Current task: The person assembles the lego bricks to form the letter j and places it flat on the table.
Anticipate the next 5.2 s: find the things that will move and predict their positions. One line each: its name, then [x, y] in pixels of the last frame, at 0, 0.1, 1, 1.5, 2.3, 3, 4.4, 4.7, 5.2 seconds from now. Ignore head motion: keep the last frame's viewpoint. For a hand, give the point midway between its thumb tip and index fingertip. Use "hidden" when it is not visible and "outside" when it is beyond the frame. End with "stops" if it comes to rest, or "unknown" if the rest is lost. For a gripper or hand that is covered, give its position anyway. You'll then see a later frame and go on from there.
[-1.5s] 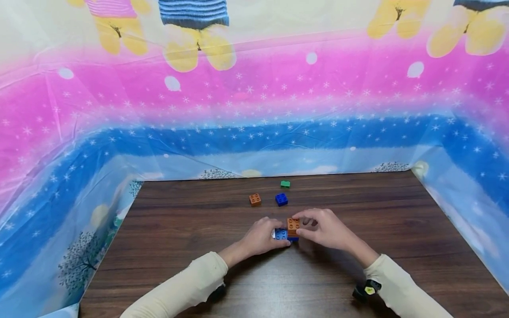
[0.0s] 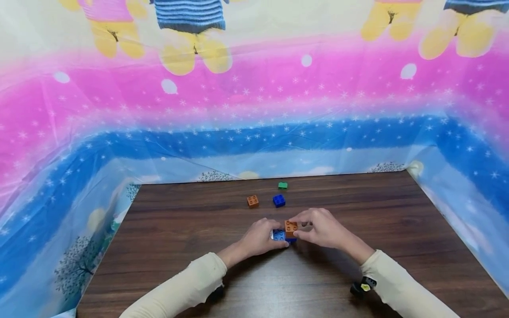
dark blue square lego brick: [278, 201] [278, 201] [278, 201] [278, 201] [278, 201] [279, 201] [284, 197] [286, 198] [290, 201]
right hand: [285, 223] [285, 224] [285, 214] [284, 205] [277, 198] [274, 199] [278, 195] [280, 196] [284, 199]

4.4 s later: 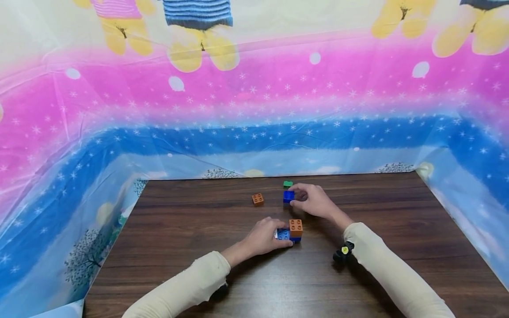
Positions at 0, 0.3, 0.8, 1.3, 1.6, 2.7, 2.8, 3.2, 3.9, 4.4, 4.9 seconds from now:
dark blue square lego brick: [289, 196] [292, 198] [295, 200] [298, 210] [298, 213] [297, 222] stops
right hand: [283, 194] [285, 195] [289, 199] [291, 207] [292, 211] [291, 219] stops

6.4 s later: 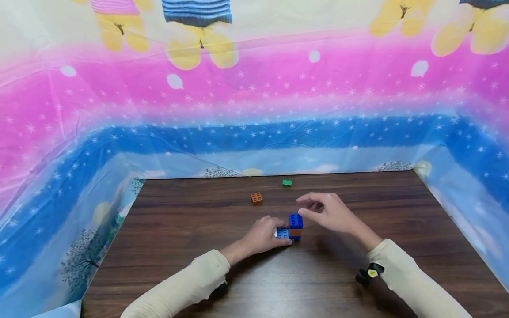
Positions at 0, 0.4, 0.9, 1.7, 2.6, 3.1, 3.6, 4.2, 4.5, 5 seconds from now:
orange square lego brick: [256, 198] [256, 198] [256, 198] [256, 198] [256, 198] [256, 197] [260, 196] [268, 192] [272, 192] [279, 189]
right hand: [291, 204] [287, 197] [278, 195] [258, 195] [252, 196] [252, 197] [256, 195] [263, 192] [267, 192] [274, 190]

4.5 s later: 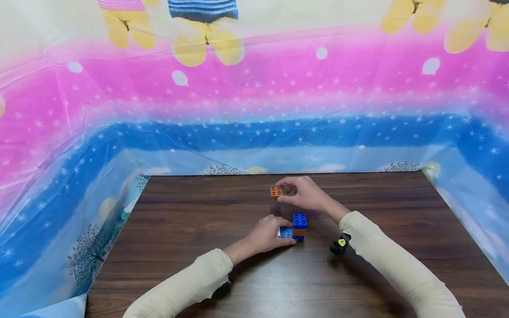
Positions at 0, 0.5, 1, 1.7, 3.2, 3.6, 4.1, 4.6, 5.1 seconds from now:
orange square lego brick: [276, 191] [283, 189] [290, 192] [298, 206] [300, 216] stops
right hand: [271, 191] [278, 189] [285, 192] [292, 203] [294, 214] stops

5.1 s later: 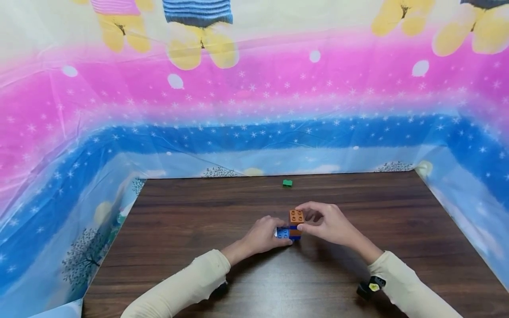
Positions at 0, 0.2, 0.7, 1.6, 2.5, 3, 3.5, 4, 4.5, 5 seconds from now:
orange square lego brick: [295, 233] [295, 233] [295, 233] [295, 230] [293, 216] stops
dark blue square lego brick: [294, 228] [294, 228] [294, 228] [294, 224] [291, 205] stops
orange square lego brick: [297, 216] [296, 216] [296, 217] [296, 212] [293, 196] [291, 193] [290, 193] [290, 197] stops
white lego brick: [276, 232] [276, 232] [276, 232] [271, 230] [271, 224] stops
dark blue square lego brick: [295, 238] [295, 238] [295, 238] [294, 236] [294, 225] stops
left hand: [285, 232] [285, 232] [276, 228] [269, 227] [268, 221] [268, 217] [267, 218] [267, 218] [267, 218] [271, 219]
right hand: [290, 215] [290, 215] [289, 216] [289, 212] [287, 197] [286, 194] [285, 194] [285, 198] [285, 197] [288, 186]

